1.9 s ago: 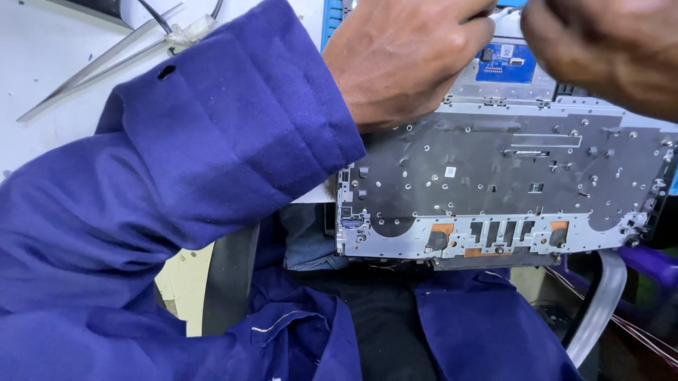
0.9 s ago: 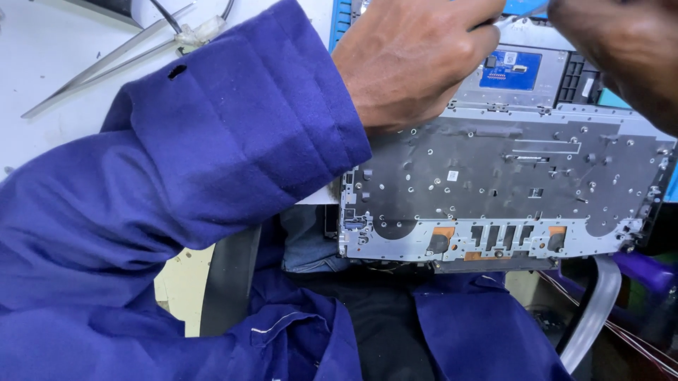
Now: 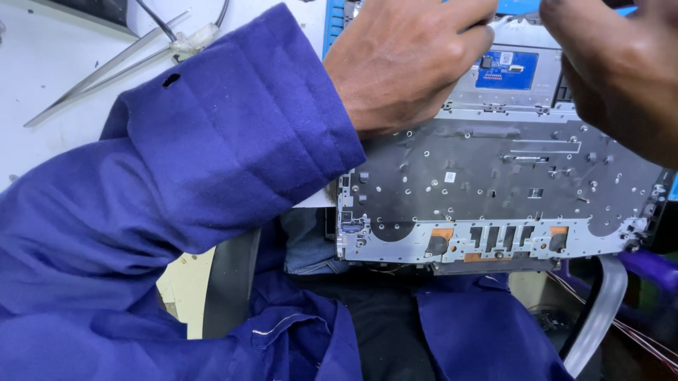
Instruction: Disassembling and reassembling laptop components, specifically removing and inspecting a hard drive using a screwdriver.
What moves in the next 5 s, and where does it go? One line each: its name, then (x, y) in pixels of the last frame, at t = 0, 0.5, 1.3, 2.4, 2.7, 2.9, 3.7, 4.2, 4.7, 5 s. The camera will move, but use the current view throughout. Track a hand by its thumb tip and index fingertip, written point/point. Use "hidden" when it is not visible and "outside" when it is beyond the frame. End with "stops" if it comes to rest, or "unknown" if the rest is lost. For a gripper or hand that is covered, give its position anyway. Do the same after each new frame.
black and silver precision screwdriver: hidden hidden outside (568, 14) outside outside outside outside outside outside
left hand: (457, 36)/(451, 50) (462, 36)/(470, 33) (517, 19)/outside (541, 12)/outside (506, 45)/outside (497, 34)/outside (520, 2)/outside outside outside outside
right hand: (583, 6)/(586, 43) (574, 5)/outside outside (542, 21)/outside outside outside outside outside outside (542, 6)/(565, 5)

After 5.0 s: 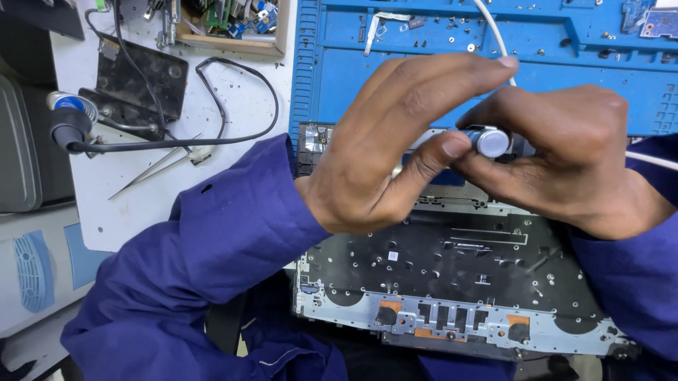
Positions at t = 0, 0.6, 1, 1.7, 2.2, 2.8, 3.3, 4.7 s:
black and silver precision screwdriver: (484, 141) (482, 139) (480, 138) (484, 141) (484, 138) (485, 117) (466, 135) (579, 44)
left hand: (461, 139)/(495, 76) (493, 142)/(555, 152) (494, 146)/(506, 131) (507, 164)/(492, 127) (509, 177)/(524, 114) (492, 122)/(528, 97) (498, 133)/(514, 113) (408, 81)/(460, 15)
right hand: (455, 133)/(480, 131) (477, 126)/(523, 146) (459, 159)/(470, 133) (455, 152)/(476, 125) (459, 141)/(469, 122) (466, 130)/(474, 118) (459, 147)/(473, 121) (520, 49)/(537, 25)

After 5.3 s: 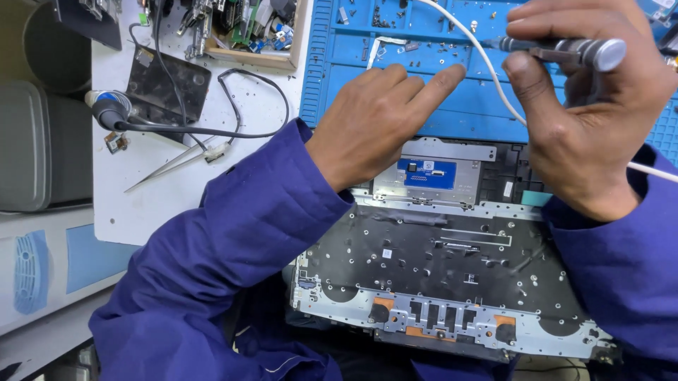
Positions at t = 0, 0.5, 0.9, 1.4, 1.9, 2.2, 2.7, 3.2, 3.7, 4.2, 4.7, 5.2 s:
black and silver precision screwdriver: (556, 50) (549, 48) (529, 69) (526, 69) (541, 64) (560, 45) (548, 59) (545, 61) (537, 55) (528, 57) (531, 56) (528, 97)
left hand: (400, 93)/(453, 67) (427, 152)/(447, 146) (437, 179)/(428, 180) (435, 166)/(428, 176) (434, 173)/(420, 187) (432, 175)/(413, 192) (431, 177)/(412, 194) (428, 175)/(410, 194) (430, 173)/(413, 193) (429, 174)/(411, 193) (429, 175)/(411, 194) (423, 151)/(419, 121)
right hand: (512, 38)/(517, 34) (513, 51)/(525, 27) (494, 60)/(504, 55) (490, 65)/(502, 57) (517, 66)/(525, 51) (543, 51)/(547, 29) (518, 54)/(532, 49) (517, 57)/(530, 51) (511, 56)/(526, 37) (500, 60)/(514, 43) (507, 60)/(521, 40) (564, 68)/(536, 81)

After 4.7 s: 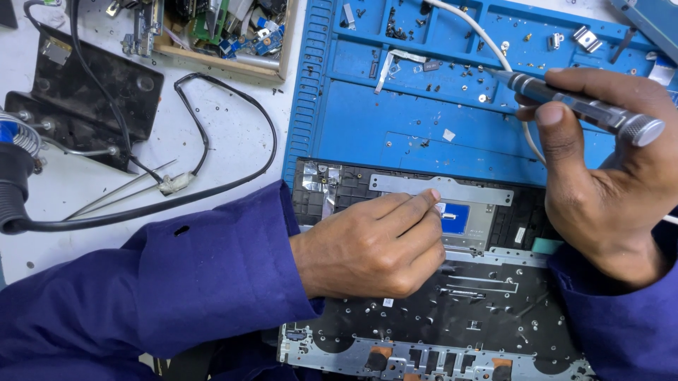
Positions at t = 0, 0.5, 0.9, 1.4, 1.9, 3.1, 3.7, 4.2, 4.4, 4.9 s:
black and silver precision screwdriver: (577, 103) (567, 150) (549, 162) (555, 211) (551, 229) (550, 248) (550, 251) (545, 256) (542, 229) (532, 186)
tiny silver screw: hidden (462, 184) (446, 198) (447, 211) (444, 208) (448, 209) (446, 213) (446, 213) (457, 205) (453, 195)
left hand: (443, 224)/(420, 242) (446, 206)/(442, 169) (443, 201)/(448, 196) (448, 212)/(437, 207) (447, 210)/(438, 209) (448, 210)/(441, 208) (449, 213)/(439, 212) (445, 210)/(442, 211) (451, 225)/(456, 191) (444, 191)/(453, 186)
right hand: (549, 103)/(564, 79) (622, 129)/(575, 129) (593, 143)/(548, 139) (618, 220)/(561, 195) (587, 249)/(551, 217) (550, 270)/(515, 205) (531, 277)/(511, 209) (511, 259)/(498, 209) (519, 228)/(509, 198) (497, 184)/(499, 162)

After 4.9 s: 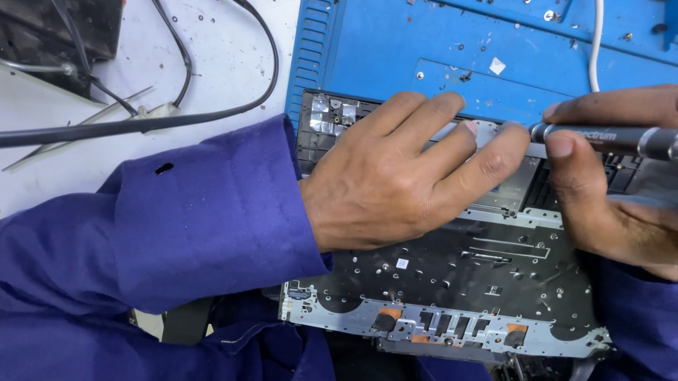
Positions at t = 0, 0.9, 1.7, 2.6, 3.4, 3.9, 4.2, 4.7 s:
black and silver precision screwdriver: (604, 139) (590, 131) (589, 139) (597, 132) (594, 139) (609, 138) (604, 133) (612, 128)
tiny silver screw: (500, 147) (493, 125) (496, 122) (500, 120) (499, 122) (504, 122) (500, 125) (496, 125)
left hand: (497, 141)/(512, 133) (500, 143)/(492, 150) (474, 159)/(453, 160) (477, 151)/(459, 154) (476, 144)/(460, 152) (484, 148)/(461, 159) stops
right hand: (558, 135)/(561, 108) (590, 162)/(563, 104) (579, 166)/(560, 89) (569, 137)/(569, 87) (547, 144)/(547, 97) (522, 120)/(570, 94) (583, 131)/(543, 98) (537, 121)/(550, 96)

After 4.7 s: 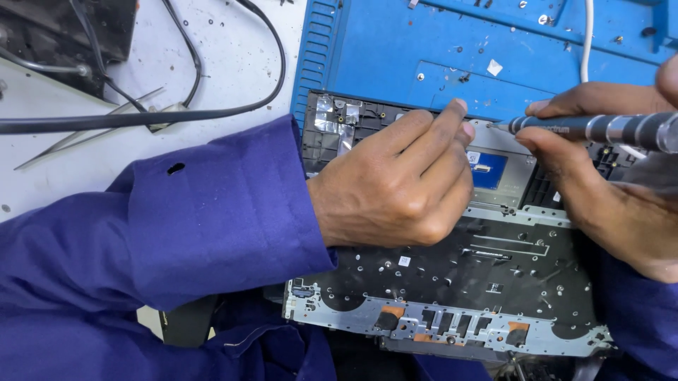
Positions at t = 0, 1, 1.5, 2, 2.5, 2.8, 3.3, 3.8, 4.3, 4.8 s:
black and silver precision screwdriver: (599, 128) (670, 57) (648, 34) (628, 99) (619, 98) (619, 132) (631, 150) (629, 154) (618, 170) (602, 165)
tiny silver screw: hidden (526, 3) (525, 3) (486, 117) (485, 134) (488, 148) (485, 150) stops
left hand: (473, 144)/(453, 157) (471, 145)/(451, 162) (477, 145)/(453, 164) (477, 148)/(492, 113) (471, 130)/(482, 137) (490, 148)/(476, 142) (502, 161)/(475, 147) (492, 144)/(476, 144) (489, 145)/(474, 147) (487, 154)/(491, 122)
right hand: (528, 122)/(540, 99) outside (625, 32)/(662, 25) outside/(606, 74) outside/(655, 61) outside/(616, 106) outside/(579, 133) (677, 134)/(570, 143) (585, 188)/(576, 141) (573, 164)/(568, 134)

